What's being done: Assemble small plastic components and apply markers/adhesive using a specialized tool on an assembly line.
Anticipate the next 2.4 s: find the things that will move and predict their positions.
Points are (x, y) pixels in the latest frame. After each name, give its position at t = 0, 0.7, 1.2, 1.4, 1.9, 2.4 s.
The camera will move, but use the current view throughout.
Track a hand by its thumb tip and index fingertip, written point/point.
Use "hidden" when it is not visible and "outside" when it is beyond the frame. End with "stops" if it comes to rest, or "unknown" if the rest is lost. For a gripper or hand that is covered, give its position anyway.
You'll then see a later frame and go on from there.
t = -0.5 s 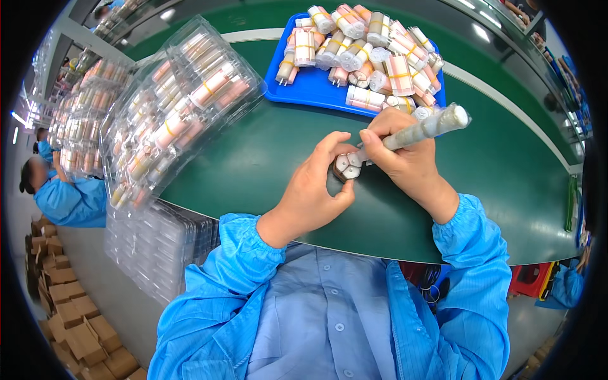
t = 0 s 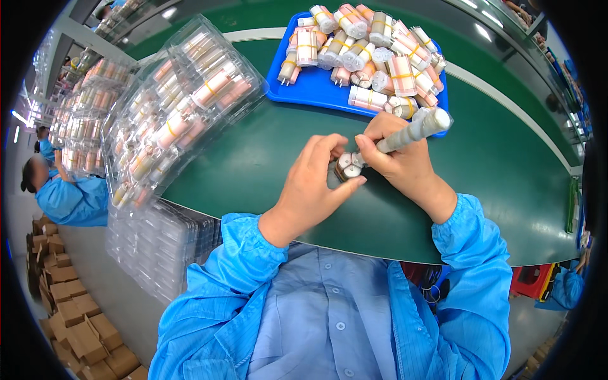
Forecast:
grey pen-shaped applicator tool: (409, 135) (394, 142) (393, 141) (395, 144) (379, 147) (428, 122)
banded bundle of small plastic tubes: (348, 167) (282, 150) (124, 167) (125, 162) hidden hidden
banded bundle of small plastic tubes: (306, 47) (306, 47) (306, 47) (306, 47) (308, 39) (333, 152)
left hand: (353, 181)/(348, 137) (275, 160)/(274, 130) (112, 172)/(107, 150) (111, 166)/(112, 148) (314, 53)/(298, 30) (343, 163)/(335, 133)
right hand: (360, 140)/(369, 144) (357, 151)/(369, 155) (360, 149)/(371, 153) (359, 149)/(371, 154) (347, 156)/(359, 156) (373, 124)/(381, 133)

